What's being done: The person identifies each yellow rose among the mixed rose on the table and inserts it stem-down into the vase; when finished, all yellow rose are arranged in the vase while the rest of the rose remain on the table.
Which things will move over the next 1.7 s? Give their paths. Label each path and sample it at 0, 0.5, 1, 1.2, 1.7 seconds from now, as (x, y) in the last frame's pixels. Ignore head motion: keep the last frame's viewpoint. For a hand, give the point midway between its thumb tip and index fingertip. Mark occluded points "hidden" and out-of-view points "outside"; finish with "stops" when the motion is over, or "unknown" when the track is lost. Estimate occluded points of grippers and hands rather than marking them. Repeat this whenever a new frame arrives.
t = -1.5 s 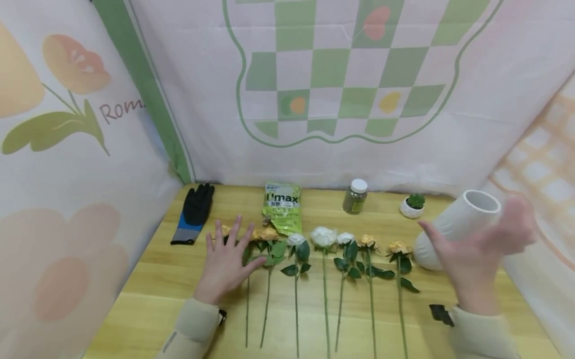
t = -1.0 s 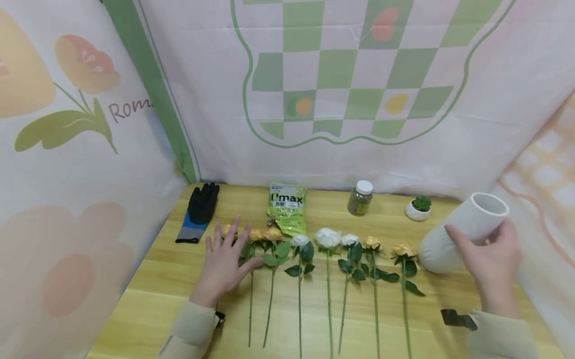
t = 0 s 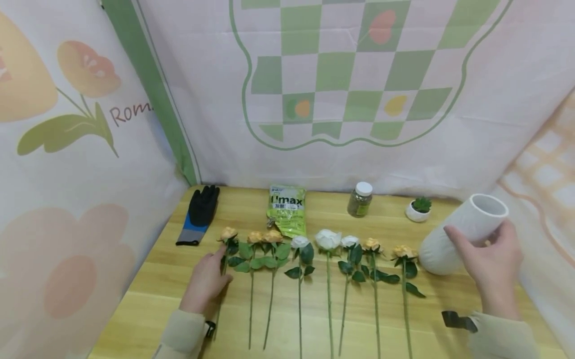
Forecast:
yellow rose: (227, 255) (226, 245) (238, 200) (260, 168) (362, 98)
left hand: (240, 260) (239, 246) (254, 204) (279, 172) (384, 104)

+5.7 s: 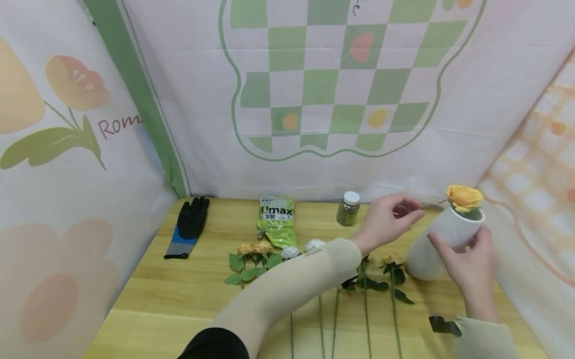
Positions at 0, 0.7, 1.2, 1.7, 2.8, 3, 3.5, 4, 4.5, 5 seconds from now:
yellow rose: (243, 269) (243, 269) (243, 269) (243, 269) (253, 283) (253, 282) (248, 290) stops
left hand: (434, 212) (303, 231) (256, 246) (258, 267) (262, 284) (262, 282) (264, 292) (263, 295) stops

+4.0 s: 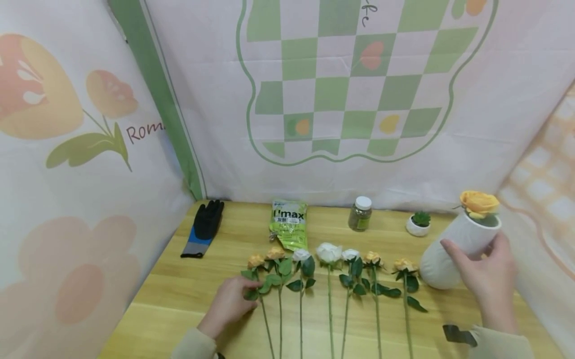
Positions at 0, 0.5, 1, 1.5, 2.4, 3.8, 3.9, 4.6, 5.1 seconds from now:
yellow rose: (259, 283) (258, 283) (256, 284) (252, 280) (257, 262) (408, 134) (425, 124) (477, 116) (485, 132)
left hand: (273, 295) (275, 295) (273, 299) (273, 296) (274, 274) (430, 152) (447, 142) (503, 137) (508, 153)

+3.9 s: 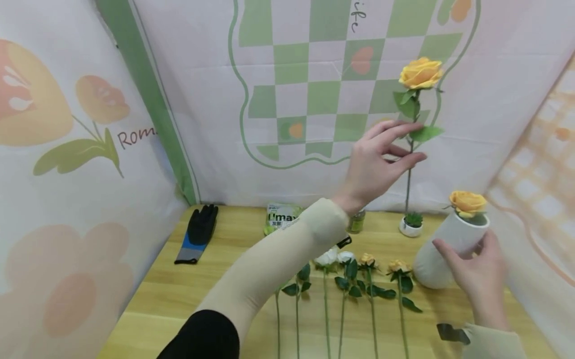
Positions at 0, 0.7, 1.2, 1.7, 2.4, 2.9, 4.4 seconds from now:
yellow rose: (414, 125) (462, 117) (472, 132) (474, 146) (469, 166) (454, 181) (456, 182)
left hand: (436, 143) (488, 136) (494, 152) (492, 165) (485, 191) (476, 211) (428, 227)

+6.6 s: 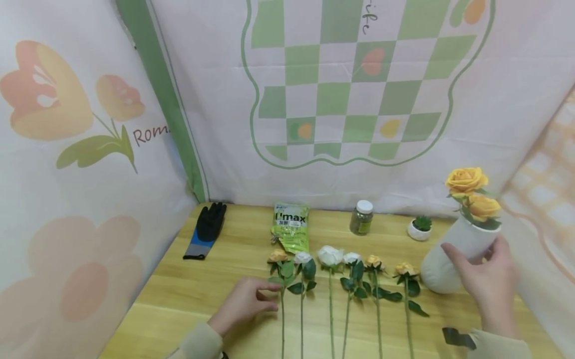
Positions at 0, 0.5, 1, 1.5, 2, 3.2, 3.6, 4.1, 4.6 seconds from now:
yellow rose: (281, 279) (281, 279) (287, 278) (288, 279) (284, 279) (292, 264) (299, 245) (325, 215) (391, 173)
left hand: (293, 298) (294, 302) (300, 306) (301, 307) (301, 307) (302, 282) (309, 261) (336, 233) (402, 201)

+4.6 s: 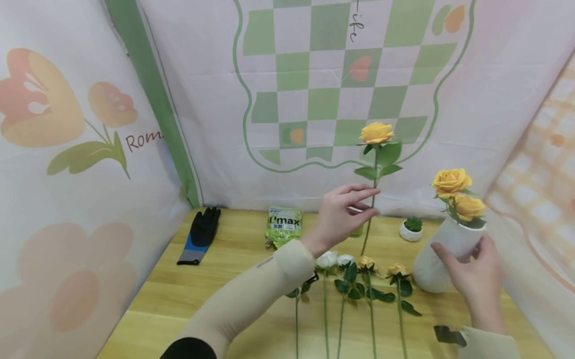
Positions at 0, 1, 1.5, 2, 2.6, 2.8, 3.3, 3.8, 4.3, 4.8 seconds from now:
yellow rose: (376, 175) (487, 124) (490, 132) (470, 139) (467, 161) (468, 165) (452, 175) (457, 190) (458, 195) (463, 205)
left hand: (391, 202) (503, 166) (502, 173) (494, 176) (486, 198) (486, 203) (481, 212) (482, 229) (479, 234) (462, 241)

